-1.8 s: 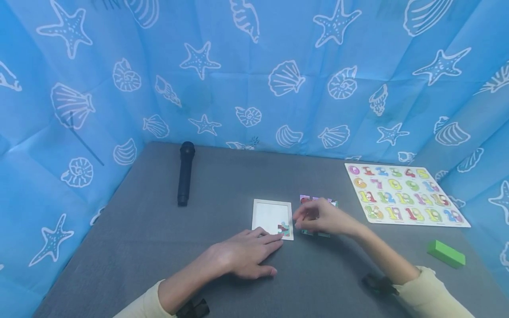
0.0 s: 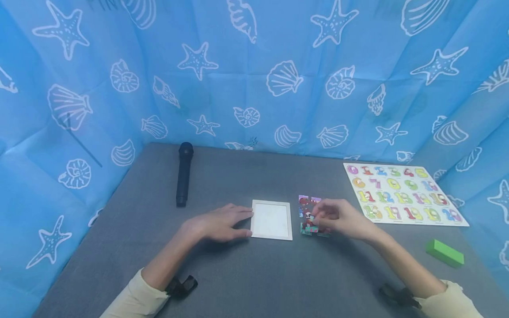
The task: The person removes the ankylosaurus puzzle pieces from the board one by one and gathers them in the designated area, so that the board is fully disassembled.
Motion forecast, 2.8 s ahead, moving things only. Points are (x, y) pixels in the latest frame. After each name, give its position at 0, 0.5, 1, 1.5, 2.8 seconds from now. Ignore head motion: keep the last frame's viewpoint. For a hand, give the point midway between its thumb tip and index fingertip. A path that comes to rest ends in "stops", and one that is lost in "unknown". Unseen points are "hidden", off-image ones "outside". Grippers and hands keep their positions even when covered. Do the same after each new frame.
green and dark red jigsaw corner piece: (312, 225) (335, 229) (339, 231) stops
right hand: (318, 222) (340, 224) (345, 229) (345, 226) (387, 176)

